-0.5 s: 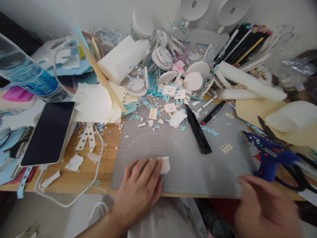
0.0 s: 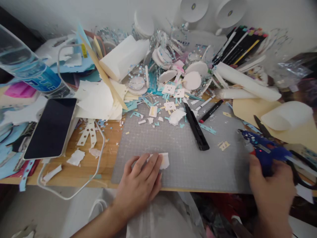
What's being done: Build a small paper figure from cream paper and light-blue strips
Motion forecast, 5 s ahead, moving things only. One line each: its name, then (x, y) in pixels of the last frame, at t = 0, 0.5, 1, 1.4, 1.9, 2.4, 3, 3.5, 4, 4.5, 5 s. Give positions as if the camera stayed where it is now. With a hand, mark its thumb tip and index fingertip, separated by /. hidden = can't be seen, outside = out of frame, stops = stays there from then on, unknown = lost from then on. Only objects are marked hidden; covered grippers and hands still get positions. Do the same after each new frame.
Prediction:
white paper piece with cream center: (160, 161) (161, 161) (162, 160) (162, 161) (162, 160) (162, 160) (162, 161) (160, 163) (160, 163) (163, 148) (159, 148)
blue hot glue gun: (267, 152) (239, 160) (205, 170) (204, 170) (204, 171) (204, 176) (205, 183) (236, 164) (263, 148) (259, 146) (259, 146)
left hand: (160, 172)/(162, 157) (160, 171)/(163, 157) (160, 171)/(163, 157) (160, 170)/(162, 157) (160, 170)/(162, 157) (160, 170)/(162, 158) (160, 171)/(162, 159) (155, 171)/(161, 162) (155, 159)/(158, 160) (167, 145)/(160, 144) (161, 147)/(159, 145)

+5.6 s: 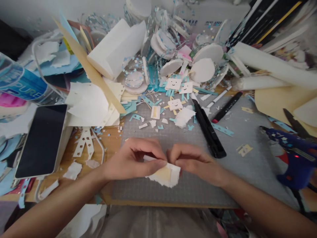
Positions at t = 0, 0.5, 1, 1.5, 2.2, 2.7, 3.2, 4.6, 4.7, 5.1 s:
white paper piece with cream center: (164, 173) (166, 172) (168, 169) (169, 169) (168, 168) (163, 159) (164, 161) (173, 150) (173, 147) (172, 154)
left hand: (164, 163)/(166, 171) (168, 166)/(171, 171) (167, 166)/(175, 168) (168, 167)/(180, 167) (168, 159)/(177, 161) (169, 166)/(177, 157) (170, 166)/(174, 163) (164, 152)/(164, 152) (163, 149)/(162, 149) (164, 149)/(164, 148)
right hand: (175, 162)/(178, 172) (173, 168)/(178, 172) (172, 164)/(181, 164) (172, 167)/(180, 167) (177, 162)/(186, 173) (170, 166)/(181, 176) (169, 167)/(179, 178) (170, 158)/(171, 149) (170, 156)/(172, 150) (170, 156)/(172, 153)

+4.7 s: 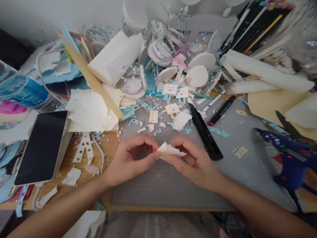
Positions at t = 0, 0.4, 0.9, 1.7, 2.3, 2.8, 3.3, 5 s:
white paper piece with cream center: (170, 151) (169, 158) (170, 159) (173, 170) (174, 168) (172, 165) (168, 165) (167, 171)
left hand: (161, 153)/(160, 152) (162, 153)/(162, 152) (162, 156)/(164, 153) (162, 167)/(165, 168) (163, 170)/(163, 169) (163, 167)/(163, 165) (165, 163)/(164, 150) (154, 165)/(159, 168)
right hand: (168, 159)/(169, 153) (168, 159)/(169, 157) (170, 159)/(171, 153) (173, 165)/(176, 165) (174, 181)/(177, 165) (173, 168)/(176, 161) (169, 160)/(172, 166) unknown

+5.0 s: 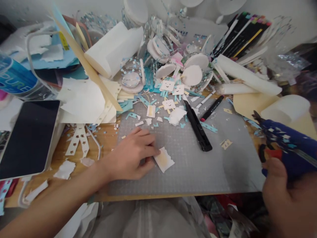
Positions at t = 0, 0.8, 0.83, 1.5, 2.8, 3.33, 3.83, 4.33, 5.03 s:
blue hot glue gun: hidden (198, 161) (197, 161) (197, 161) (206, 173) (236, 178) (259, 147) stops
left hand: (151, 155)/(156, 158) (153, 157)/(155, 160) (153, 157)/(155, 160) (152, 157)/(157, 159) (151, 158)/(155, 159) (150, 157)/(155, 159) (157, 157)/(157, 159) (157, 150)/(155, 154) (157, 150)/(154, 154)

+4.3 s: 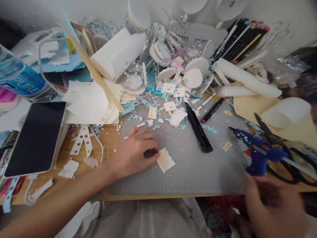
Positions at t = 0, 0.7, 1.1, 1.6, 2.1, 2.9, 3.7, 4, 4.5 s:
white paper piece with cream center: (165, 160) (165, 160) (171, 157) (166, 167) (164, 169) (165, 166) (165, 159) (166, 161) (165, 167)
left hand: (159, 151)/(156, 155) (159, 151)/(156, 155) (162, 149)/(168, 148) (165, 156)/(165, 161) (163, 158)/(162, 162) (165, 155)/(165, 159) (164, 147)/(163, 142) (165, 152)/(161, 148) (166, 154)/(163, 149)
right hand: (236, 176)/(240, 177) (176, 167)/(175, 170) (182, 167)/(184, 169) (186, 163)/(183, 165) (169, 155)/(169, 162) (166, 154)/(169, 154) (163, 148)/(168, 151) (164, 153)/(170, 155) (162, 160)/(170, 159)

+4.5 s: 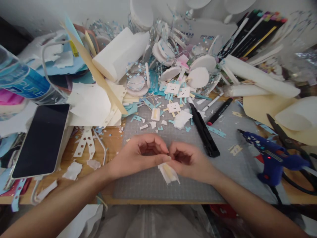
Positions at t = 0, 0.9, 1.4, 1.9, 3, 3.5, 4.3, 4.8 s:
white paper piece with cream center: (168, 173) (165, 163) (167, 157) (166, 155) (172, 156) (169, 156) (168, 158) (171, 159)
left hand: (169, 159)/(167, 154) (165, 149)/(162, 146) (168, 155)/(164, 157) (166, 148)/(165, 145) (169, 157)/(166, 154) (169, 151)/(166, 149) (169, 150)/(169, 149) (170, 152)/(172, 149)
right hand: (165, 165)/(174, 164) (167, 167)/(176, 170) (171, 151)/(177, 155) (169, 154)/(172, 154) (174, 152)/(176, 149) (173, 150)/(177, 149) (172, 151)/(175, 150) (175, 150)/(177, 149)

